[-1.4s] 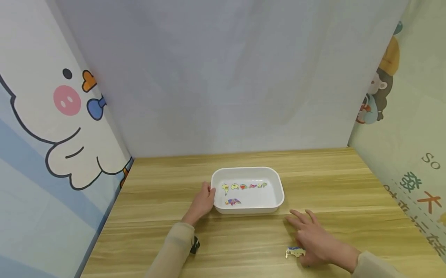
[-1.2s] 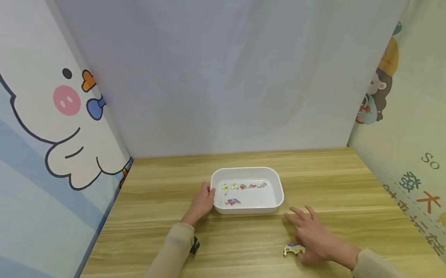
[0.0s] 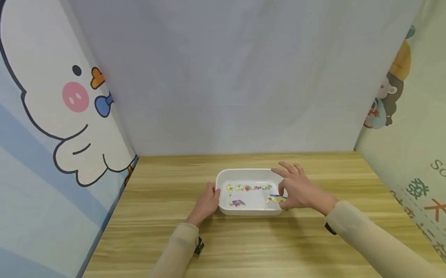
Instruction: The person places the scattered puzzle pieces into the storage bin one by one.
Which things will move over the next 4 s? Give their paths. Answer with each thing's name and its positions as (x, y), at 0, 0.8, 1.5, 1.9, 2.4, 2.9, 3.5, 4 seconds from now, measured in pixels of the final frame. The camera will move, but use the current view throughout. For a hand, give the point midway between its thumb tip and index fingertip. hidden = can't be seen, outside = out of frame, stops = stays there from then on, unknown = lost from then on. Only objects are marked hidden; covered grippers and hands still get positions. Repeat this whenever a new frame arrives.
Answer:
yellow and blue puzzle piece: (277, 199) (261, 199) (261, 201) (260, 201) (261, 202) (263, 203) stops
right hand: (276, 198) (261, 195) (261, 198) (260, 198) (263, 197) (264, 193) (266, 184) (268, 181)

